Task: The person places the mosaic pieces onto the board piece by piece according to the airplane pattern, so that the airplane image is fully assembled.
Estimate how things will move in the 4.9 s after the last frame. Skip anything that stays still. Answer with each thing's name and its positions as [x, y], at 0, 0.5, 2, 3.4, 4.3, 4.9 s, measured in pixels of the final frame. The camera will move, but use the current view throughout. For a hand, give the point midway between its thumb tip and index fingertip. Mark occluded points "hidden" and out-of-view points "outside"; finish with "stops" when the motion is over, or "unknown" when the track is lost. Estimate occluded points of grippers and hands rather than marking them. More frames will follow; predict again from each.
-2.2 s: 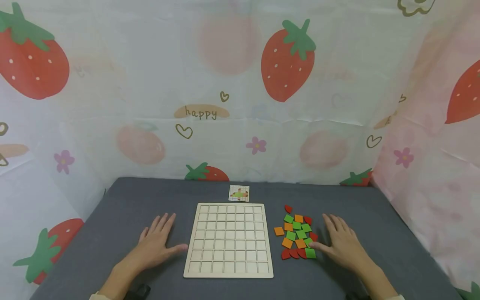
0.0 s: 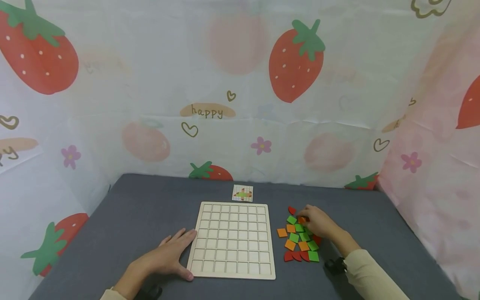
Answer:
orange square tile: [302, 220] [301, 218] [278, 227] [263, 233] stops
right hand: [292, 216] [291, 216] [269, 223] [256, 230] stops

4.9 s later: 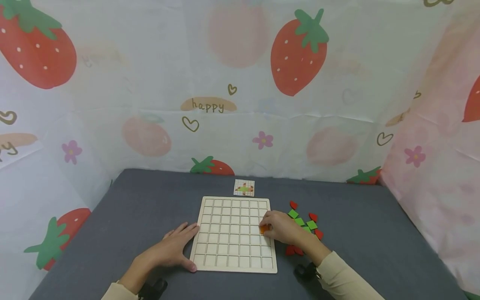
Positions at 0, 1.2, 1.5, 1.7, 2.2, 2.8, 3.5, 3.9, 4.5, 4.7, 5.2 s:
right hand: [258, 226] [288, 205] [294, 205] [296, 206] [303, 216] [308, 230] stops

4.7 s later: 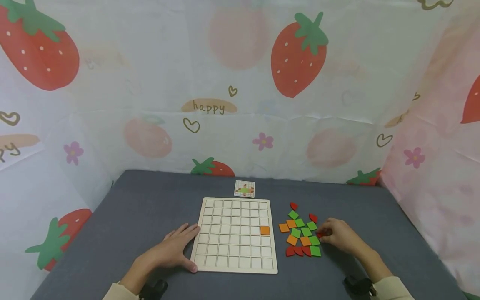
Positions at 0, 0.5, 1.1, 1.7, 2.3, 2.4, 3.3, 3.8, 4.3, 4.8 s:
red quarter-circle tile: [321, 234] [321, 236] [321, 235] [318, 231] [307, 224] [305, 223] [287, 216] [277, 217] [270, 217] [266, 219]
right hand: [309, 233] [310, 233] [310, 232] [308, 228] [298, 219] [296, 218] [280, 212] [270, 212] [264, 213] [258, 215]

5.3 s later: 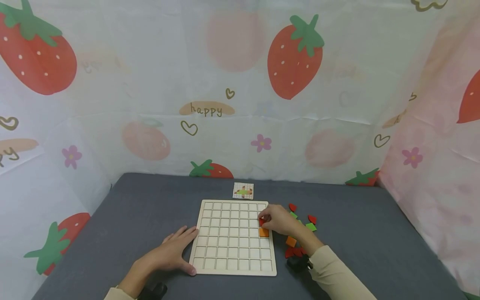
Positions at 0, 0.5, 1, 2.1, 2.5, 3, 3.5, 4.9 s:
right hand: [256, 218] [256, 218] [255, 218] [283, 207] [293, 208] [300, 214] [301, 215] [292, 215]

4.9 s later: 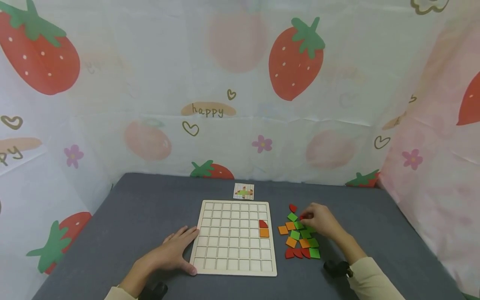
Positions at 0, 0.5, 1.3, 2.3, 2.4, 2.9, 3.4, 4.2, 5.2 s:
red quarter-circle tile: [304, 218] [297, 220] [279, 229] [266, 242] stops
right hand: [293, 216] [287, 219] [271, 225] [259, 239] [259, 239] [259, 237] [259, 235] [273, 219] [275, 222]

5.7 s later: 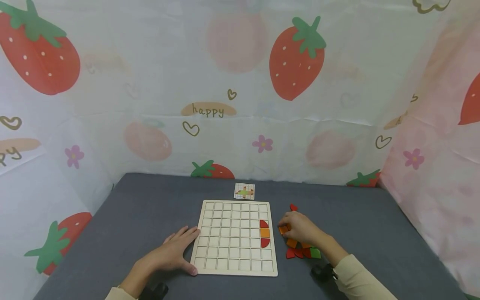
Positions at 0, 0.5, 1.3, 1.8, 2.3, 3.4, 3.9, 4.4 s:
orange square tile: [283, 230] [282, 228] [275, 228] [264, 230] [257, 230] stops
right hand: [275, 226] [274, 224] [268, 223] [259, 224] [251, 225] [249, 228] [249, 227] [256, 222]

